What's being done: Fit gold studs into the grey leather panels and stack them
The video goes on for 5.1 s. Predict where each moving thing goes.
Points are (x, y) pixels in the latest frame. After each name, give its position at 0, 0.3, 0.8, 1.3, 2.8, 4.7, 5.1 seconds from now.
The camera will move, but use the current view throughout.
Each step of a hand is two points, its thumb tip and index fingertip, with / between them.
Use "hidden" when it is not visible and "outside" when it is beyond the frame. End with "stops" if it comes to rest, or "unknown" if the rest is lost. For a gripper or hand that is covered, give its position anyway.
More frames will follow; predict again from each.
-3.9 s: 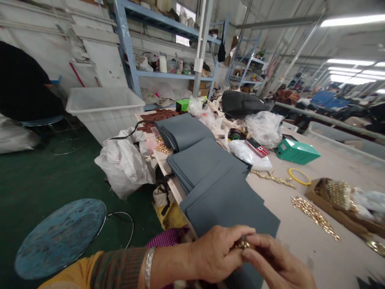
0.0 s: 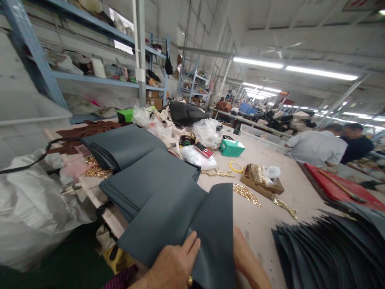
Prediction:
grey leather panel: (202, 237) (199, 228) (194, 230) (187, 230) (196, 223) hidden hidden
handful of gold studs: (190, 281) (189, 284) (188, 288) (187, 287) hidden outside (142, 265)
left hand: (178, 276)/(199, 242) (184, 261)/(195, 245) (189, 283)/(196, 247) (188, 271)/(195, 252) unknown
right hand: (219, 224)/(218, 227) (239, 195)/(235, 192) (241, 190)/(241, 193) (194, 238)/(194, 246) (223, 240)/(228, 215) (183, 237)/(185, 235) (179, 231)/(181, 236)

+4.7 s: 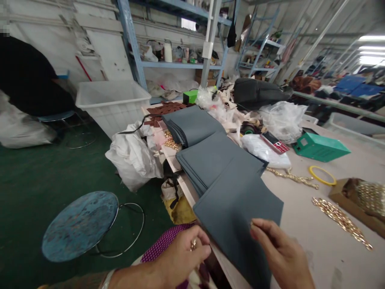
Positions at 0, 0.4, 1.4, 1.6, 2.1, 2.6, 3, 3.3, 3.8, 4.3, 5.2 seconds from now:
grey leather panel: (239, 218) (246, 219) (251, 221) (262, 224) (269, 235) (277, 245) (278, 254) (282, 247) (281, 245) (279, 261) (307, 262)
handful of gold studs: (194, 244) (215, 235) (229, 239) (230, 240) hidden hidden hidden hidden hidden hidden hidden
gold stud: (252, 224) (244, 220) hidden hidden hidden hidden hidden hidden hidden hidden (279, 261)
left hand: (212, 252)/(213, 248) (243, 259)/(245, 236) unknown
right hand: (251, 230)/(249, 227) (243, 220)/(241, 225) (249, 224)/(251, 226) (253, 224)/(253, 227) (372, 249)/(363, 244) (380, 251)/(369, 248) (320, 240)/(315, 236) (254, 241)/(250, 247) (254, 241)/(251, 245) (253, 240)/(254, 243) (342, 273)/(334, 233)

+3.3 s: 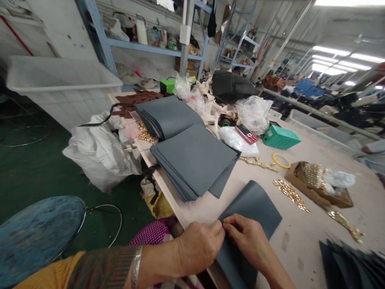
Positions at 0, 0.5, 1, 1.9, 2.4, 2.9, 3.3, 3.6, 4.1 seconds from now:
grey leather panel: (248, 225) (247, 223) (246, 237) (265, 233) hidden hidden hidden hidden hidden
handful of gold studs: hidden hidden hidden hidden hidden (231, 246) (213, 232) (211, 234) hidden
right hand: (226, 224)/(223, 230) (226, 224)/(224, 228) (225, 223)/(226, 226) (288, 237)/(284, 207) unknown

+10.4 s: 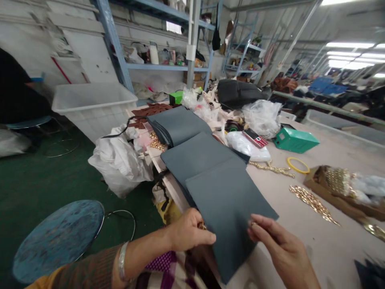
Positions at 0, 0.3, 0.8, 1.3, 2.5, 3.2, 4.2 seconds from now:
grey leather panel: (232, 209) (252, 239) (258, 234) (259, 232) (269, 240) (270, 230) (263, 237)
handful of gold studs: (202, 226) (206, 234) (209, 223) hidden (229, 261) hidden (233, 264)
gold stud: (250, 222) (239, 234) (234, 231) (241, 230) hidden hidden hidden
left hand: (218, 241)/(212, 243) (230, 252)/(231, 234) (233, 230)/(226, 237) (229, 221)/(220, 234) (219, 246)/(241, 230) (221, 250)/(239, 236) (235, 256)/(241, 240)
right hand: (249, 227)/(245, 222) (239, 233)/(236, 234) (234, 229)/(232, 234) (242, 227)/(239, 233) (283, 225)/(273, 224) (330, 218)/(325, 221) (308, 214)/(311, 212)

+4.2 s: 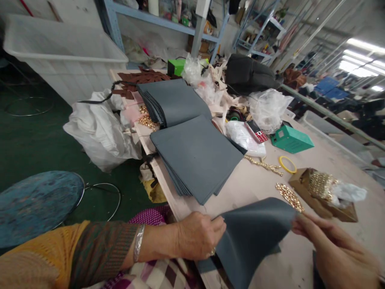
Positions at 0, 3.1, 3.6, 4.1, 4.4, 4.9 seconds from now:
grey leather panel: (197, 154) (197, 154) (197, 154) (197, 154) (196, 154) (197, 182)
handful of gold studs: (213, 251) (229, 240) (226, 241) (184, 213) (174, 208) (162, 209)
gold stud: hidden hidden hidden (217, 197) (213, 196) (206, 193)
left hand: (216, 245)/(224, 230) (243, 256)/(230, 272) (223, 248)/(224, 256) (193, 222)/(198, 219) (187, 214)/(191, 206) (181, 206)/(177, 215)

